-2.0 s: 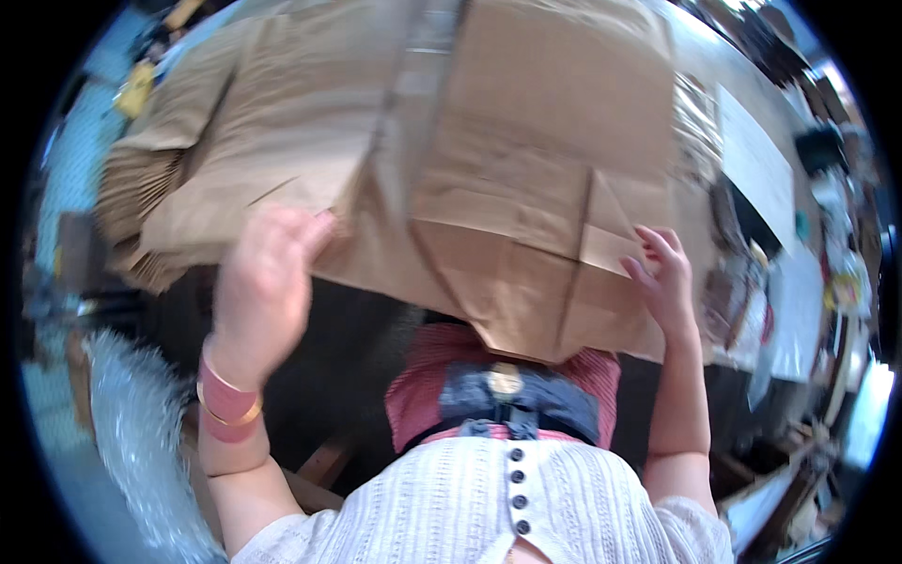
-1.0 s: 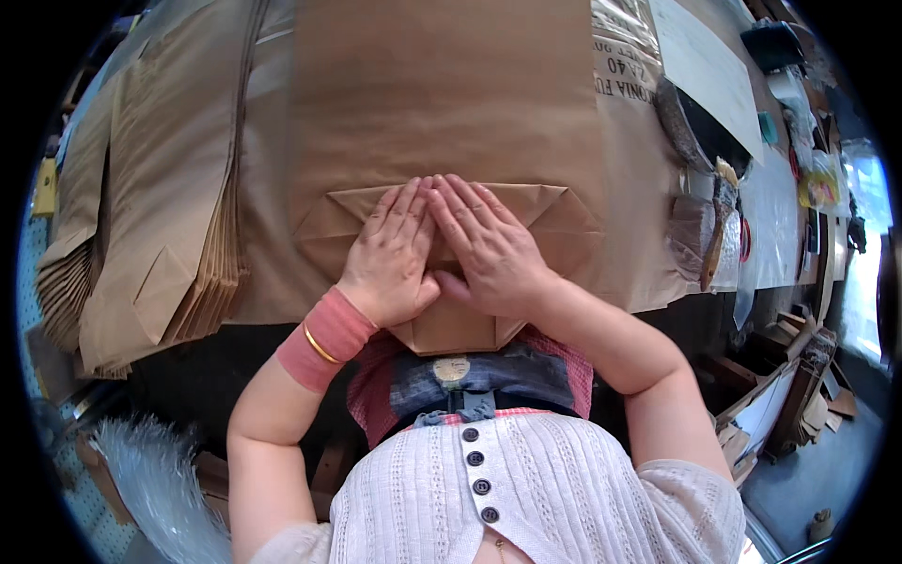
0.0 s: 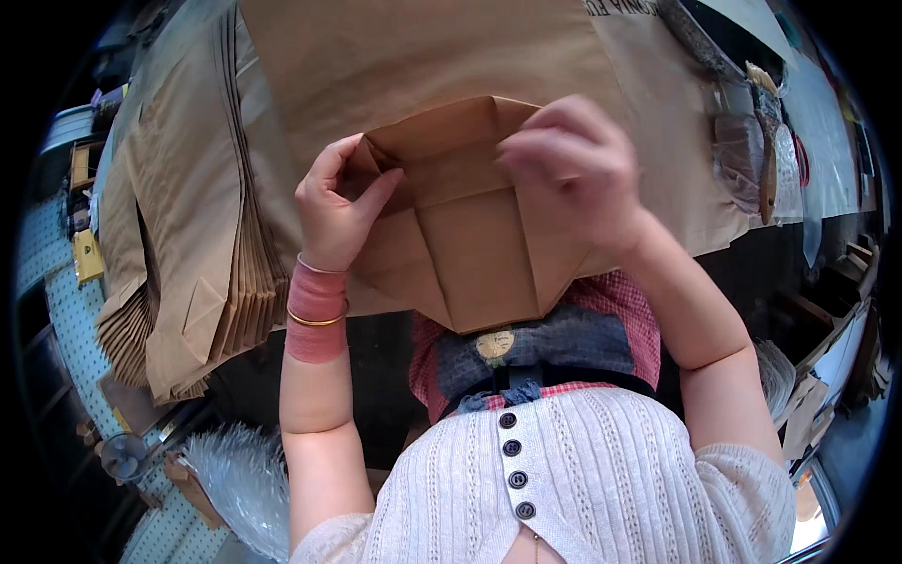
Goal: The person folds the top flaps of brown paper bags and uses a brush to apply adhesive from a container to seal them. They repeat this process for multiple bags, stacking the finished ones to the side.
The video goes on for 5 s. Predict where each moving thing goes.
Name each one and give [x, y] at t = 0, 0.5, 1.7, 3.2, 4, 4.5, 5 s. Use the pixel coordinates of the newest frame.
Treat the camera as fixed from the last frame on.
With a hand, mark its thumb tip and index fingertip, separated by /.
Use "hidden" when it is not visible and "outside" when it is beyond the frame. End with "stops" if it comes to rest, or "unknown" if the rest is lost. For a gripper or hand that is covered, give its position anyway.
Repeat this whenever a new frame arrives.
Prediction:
brown paper bag: [440, 85] [435, 104] [450, 108] [451, 34] [436, 56] [420, 95] [437, 98]
wooden-handled glue brush: [769, 134] [769, 134] [769, 134] [771, 53] [796, 50] [475, 165] [642, 164]
left hand: [389, 174]/[368, 143] [390, 126]/[410, 107] [387, 241]/[388, 200] [407, 281]/[407, 237] [442, 264]/[395, 146] [461, 261]/[394, 135] [449, 257]/[409, 169]
right hand: [502, 159]/[498, 142] [417, 215]/[420, 212] [600, 195]/[559, 144] [759, 43]/[760, 53] unknown

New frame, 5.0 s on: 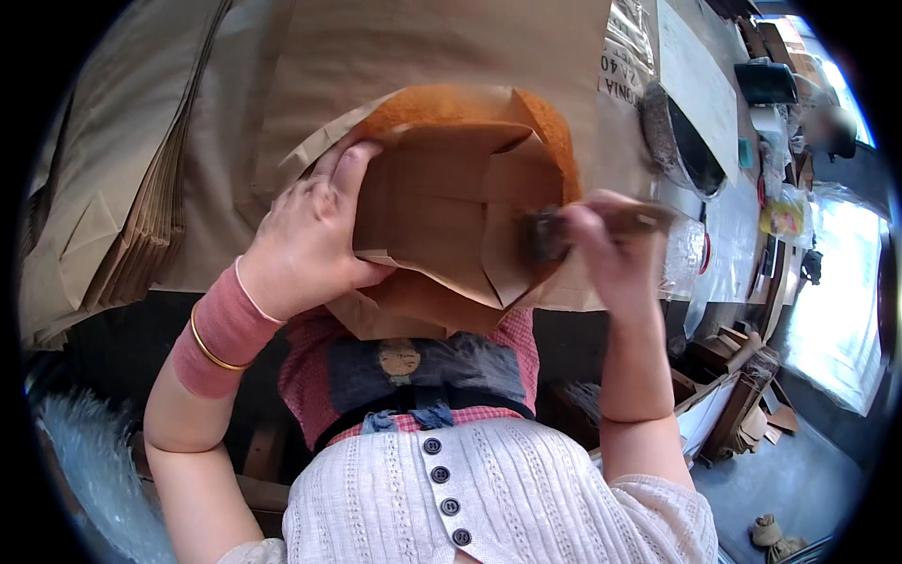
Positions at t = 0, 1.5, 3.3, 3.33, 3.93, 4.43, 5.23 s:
wooden-handled glue brush: [592, 226] [581, 243] [515, 295] [505, 303] [444, 242] [541, 305] [579, 146]
left hand: [378, 254]/[377, 151] [374, 166]/[359, 152] [386, 154]/[405, 93] [387, 153]/[406, 92] [391, 123]/[410, 96] [390, 120]/[412, 93] [369, 173]/[390, 139]
right hand: [582, 212]/[580, 225] [574, 224]/[573, 227] [519, 317]/[507, 285] [509, 324]/[499, 296] [439, 222]/[437, 228] [523, 285]/[526, 276] [566, 143]/[566, 136]

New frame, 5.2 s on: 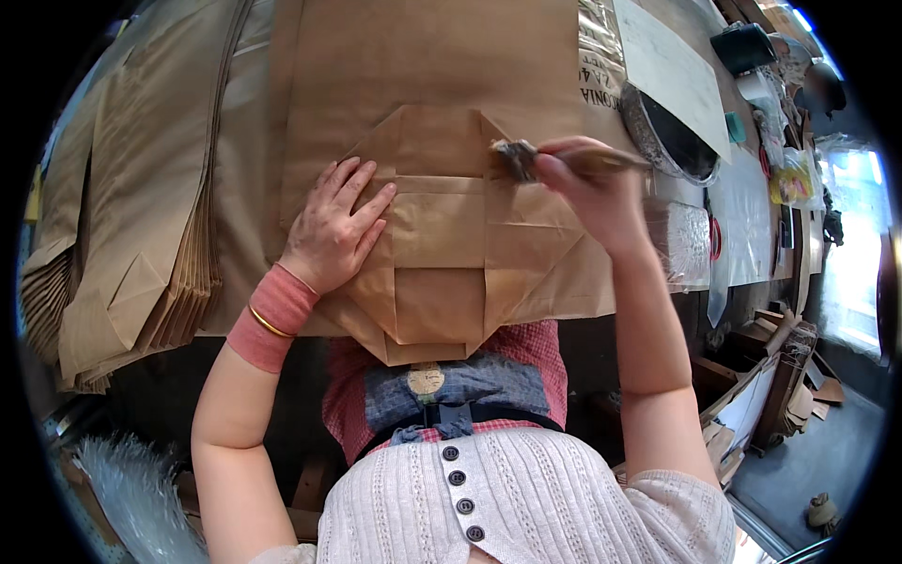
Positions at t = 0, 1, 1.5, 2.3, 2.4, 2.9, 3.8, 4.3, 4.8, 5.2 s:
brown paper bag: [437, 130] [425, 111] [434, 112] [436, 131] [436, 128] [435, 137] [429, 137] [430, 139] [445, 128] [444, 132]
wooden-handled glue brush: [557, 162] [429, 89] [687, 216] stops
left hand: [377, 218]/[391, 185] [380, 216]/[369, 187] [352, 212]/[353, 186] [344, 270]/[375, 231] [348, 273]/[384, 239] [345, 319]/[367, 285] [367, 223]/[356, 223] [412, 274]/[422, 215] [401, 276]/[398, 189] [404, 270]/[387, 185]
right hand: [546, 161]/[545, 154] [417, 84]/[438, 90] [684, 245]/[681, 219] [531, 275]/[497, 239] [530, 281]/[498, 244] [514, 315]/[513, 277] [501, 222]/[513, 221] [496, 216]/[511, 202] [411, 278]/[417, 211] [549, 271]/[563, 240]

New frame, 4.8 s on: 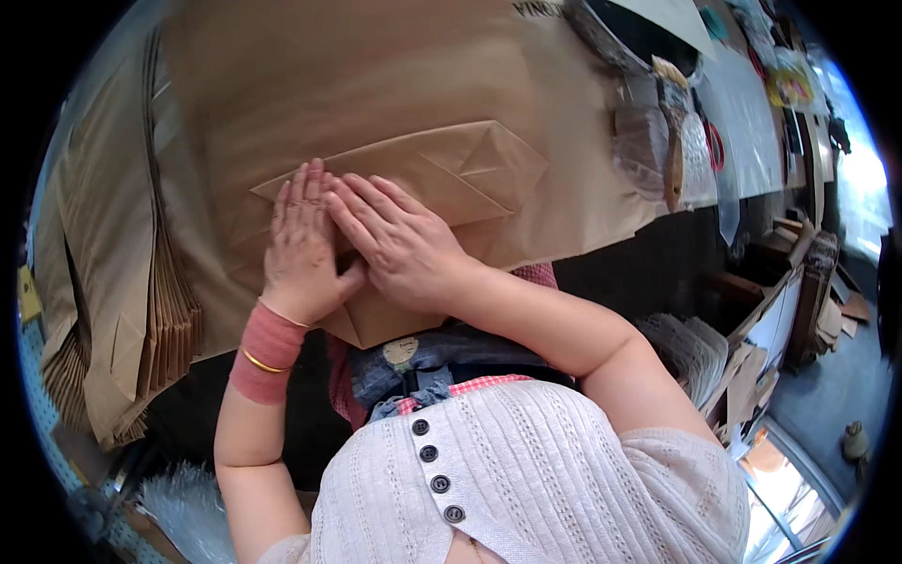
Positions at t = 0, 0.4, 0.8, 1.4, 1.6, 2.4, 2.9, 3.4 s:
brown paper bag: [359, 92] [361, 96] [365, 93] [374, 99] [365, 102] [317, 32] [66, 286] [96, 289]
left hand: [363, 253]/[331, 168] [364, 246]/[318, 169] [361, 244]/[315, 168] [365, 247]/[315, 168] [365, 244]/[309, 168] [375, 180]/[359, 146] [100, 387]/[89, 357] [223, 322]/[214, 286]
right hand: [369, 254]/[353, 186] [518, 213]/[526, 175] [515, 206]/[515, 223] [516, 200]/[512, 224] [532, 196]/[524, 219] [472, 196]/[463, 136] [416, 206]/[392, 189] [488, 152]/[488, 124]

